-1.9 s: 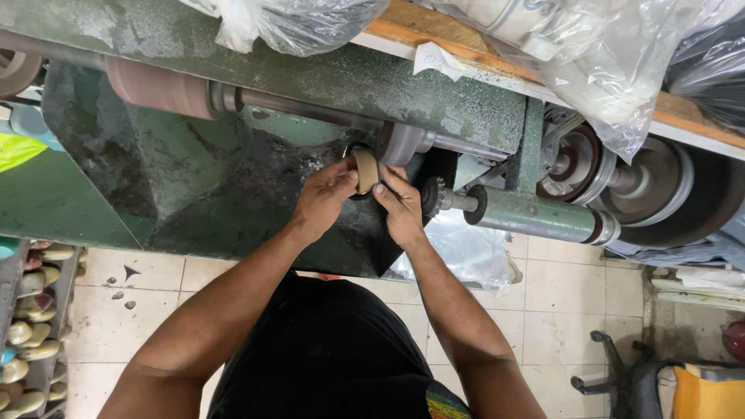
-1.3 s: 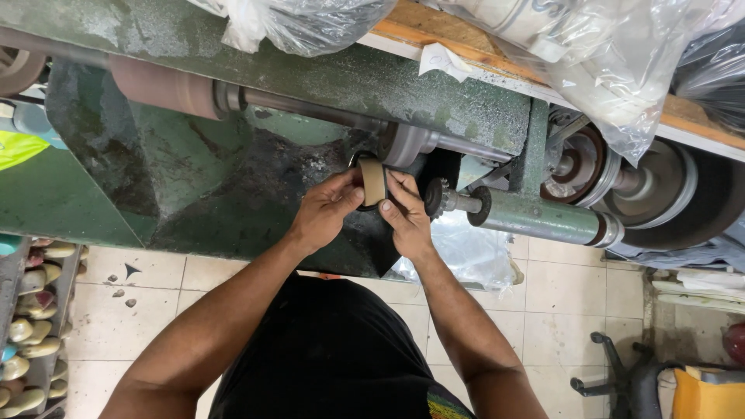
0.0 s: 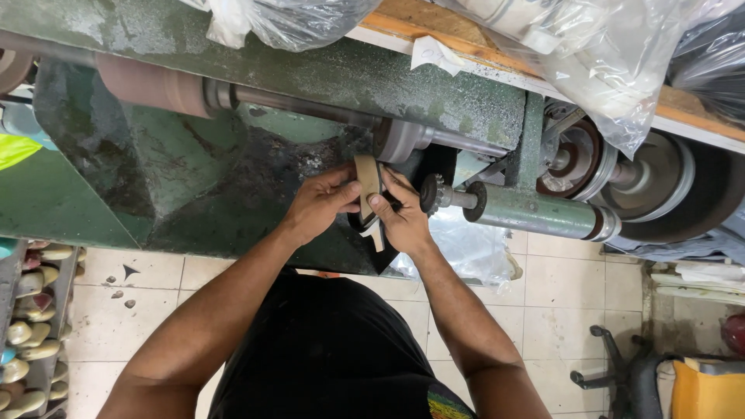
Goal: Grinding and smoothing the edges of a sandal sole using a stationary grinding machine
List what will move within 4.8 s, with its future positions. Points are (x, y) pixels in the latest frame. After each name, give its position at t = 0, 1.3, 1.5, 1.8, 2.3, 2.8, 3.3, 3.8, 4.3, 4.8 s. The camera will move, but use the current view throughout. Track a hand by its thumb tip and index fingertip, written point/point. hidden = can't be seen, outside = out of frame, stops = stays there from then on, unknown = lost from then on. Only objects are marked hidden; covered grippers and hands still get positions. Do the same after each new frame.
tan sandal with black and cream straps: (369, 200) (371, 213) (371, 216) (372, 218) (370, 218) (368, 227) (373, 222) (373, 212) (366, 261) (347, 311)
left hand: (361, 183)/(363, 167) (365, 191)/(362, 169) (365, 183)/(364, 169) (359, 175)/(365, 169) (363, 190)/(362, 170) (360, 166)/(365, 168) (361, 150)/(361, 167) (359, 140)/(357, 163) (348, 214)/(335, 191) (295, 337)/(292, 292)
right hand: (368, 196)/(378, 165) (373, 197)/(379, 167) (373, 191)/(378, 167) (368, 182)/(374, 165) (376, 204)/(382, 172) (381, 187)/(378, 167) (380, 174)/(367, 171) (384, 167)/(373, 179) (383, 234)/(376, 197) (384, 327)/(398, 311)

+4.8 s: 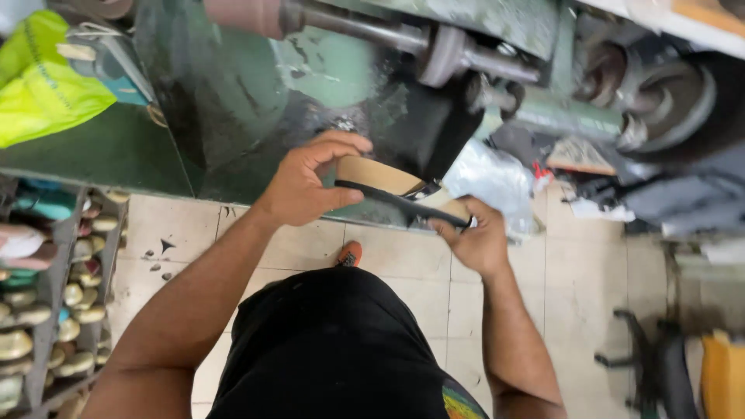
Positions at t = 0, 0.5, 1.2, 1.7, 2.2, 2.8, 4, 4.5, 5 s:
tan sandal with black and cream straps: (402, 196) (426, 306) (531, 388) outside (542, 413) (381, 230) (404, 133) (407, 127) (404, 121)
left hand: (365, 197)/(361, 161) (367, 305)/(369, 280) (472, 377)/(482, 343) (569, 404)/(581, 387) (545, 418)/(536, 354) (393, 220)/(382, 206) (403, 83)/(401, 99) (406, 69)/(405, 90) (406, 58)/(402, 86)
right hand: (430, 225)/(443, 209) (491, 332)/(495, 341) outside outside (578, 399)/(602, 393) (386, 256)/(394, 216) (421, 123)/(416, 104) (424, 111)/(417, 97) (422, 108)/(415, 93)

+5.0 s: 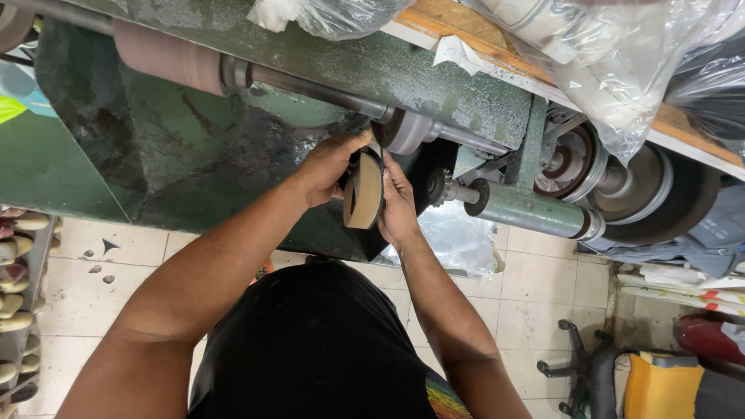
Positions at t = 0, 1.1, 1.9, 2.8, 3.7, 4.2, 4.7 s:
tan sandal with black and cream straps: (365, 183) (356, 180) (359, 174) (311, 199) (261, 247) (305, 235) (347, 188)
left hand: (370, 127)/(367, 143) (368, 125)/(363, 142) (371, 124)/(364, 138) (319, 190)/(313, 170) (267, 246)/(262, 219) (311, 217)/(304, 197) (346, 150)/(345, 149)
right hand: (385, 169)/(380, 150) (378, 173)/(377, 149) (382, 166)/(378, 146) (328, 228)/(335, 172) (257, 340)/(274, 286) (291, 302)/(320, 252) (337, 242)/(361, 200)

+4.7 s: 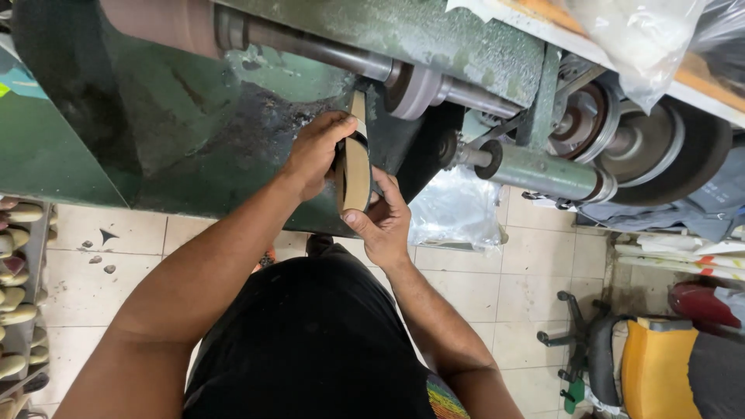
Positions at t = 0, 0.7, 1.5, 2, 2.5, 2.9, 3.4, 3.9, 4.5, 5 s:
tan sandal with black and cream straps: (355, 157) (368, 143) (368, 138) (371, 137) (370, 135) (370, 132) (359, 134) (361, 143) (367, 142) (368, 141)
left hand: (352, 117)/(350, 117) (369, 99)/(366, 105) (370, 91)/(369, 102) (371, 90)/(368, 101) (370, 87)/(368, 102) (368, 84)/(365, 100) (359, 89)/(358, 101) (362, 103)/(364, 106) (367, 97)/(368, 103) (369, 95)/(368, 102)
right hand: (348, 212)/(370, 168) (360, 188)/(384, 148) (360, 180)/(383, 142) (363, 176)/(385, 140) (366, 169)/(385, 135) (367, 165)/(383, 131) (355, 168)/(375, 134) (351, 192)/(377, 153) (357, 183)/(380, 145) (358, 179)/(382, 142)

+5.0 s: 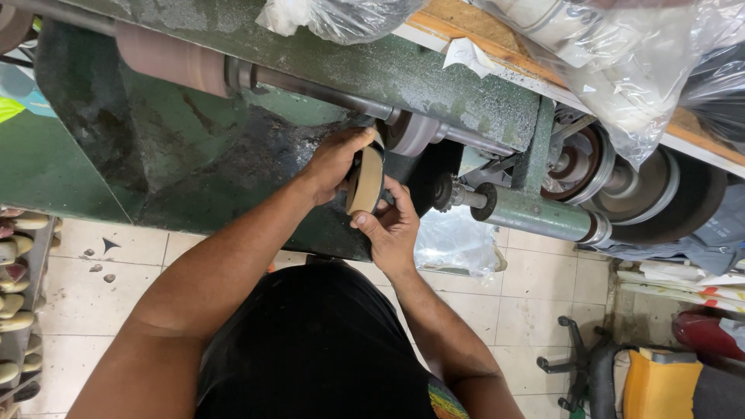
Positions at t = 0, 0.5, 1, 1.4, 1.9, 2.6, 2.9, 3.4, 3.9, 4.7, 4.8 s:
tan sandal with black and cream straps: (368, 173) (369, 169) (344, 156) (296, 201) (368, 289) (591, 342) (616, 268) (605, 244) (643, 282) (633, 276) (626, 267)
left hand: (370, 129)/(370, 133) (370, 124)/(370, 131) (339, 122)/(338, 121) (298, 214)/(285, 193) (370, 324)/(355, 298) (571, 315)/(566, 304) (588, 246)/(585, 241) (568, 227)/(564, 224) (609, 265)/(600, 252) (608, 257)/(593, 244) (596, 245)/(587, 236)
right hand: (357, 213)/(381, 176) (360, 206)/(382, 172) (354, 194)/(362, 165) (308, 280)/(319, 238) (356, 348)/(385, 330) (604, 374)/(630, 375) (635, 293)/(659, 290) (638, 266)/(655, 258) (672, 314)/(695, 306) (655, 304)/(678, 298) (648, 291)/(671, 285)

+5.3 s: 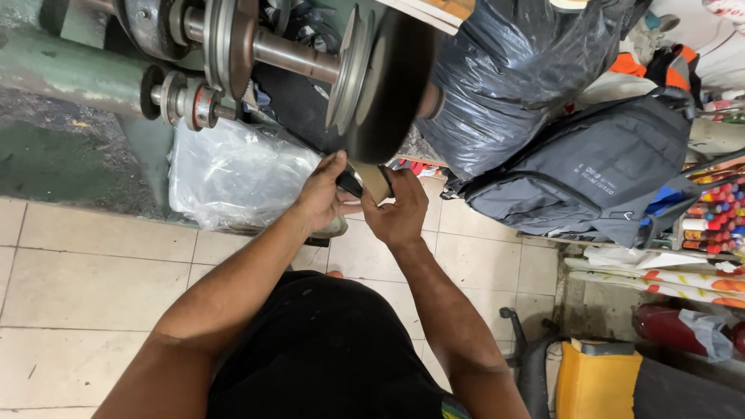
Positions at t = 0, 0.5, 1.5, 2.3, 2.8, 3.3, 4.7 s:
tan sandal with black and cream straps: (365, 176) (361, 185) (375, 231) (390, 247) (385, 225) (386, 230) (362, 185)
left hand: (342, 151)/(344, 159) (373, 220)/(353, 178) (384, 223)/(363, 184) (392, 232)/(370, 196) (383, 212)/(359, 177) (381, 219)/(357, 183) (357, 169)/(344, 152)
right hand: (369, 183)/(381, 172) (356, 182)/(368, 172) (377, 239)/(382, 192) (405, 312)/(420, 265) (399, 274)/(410, 227) (405, 284)/(410, 236) (370, 216)/(385, 189)

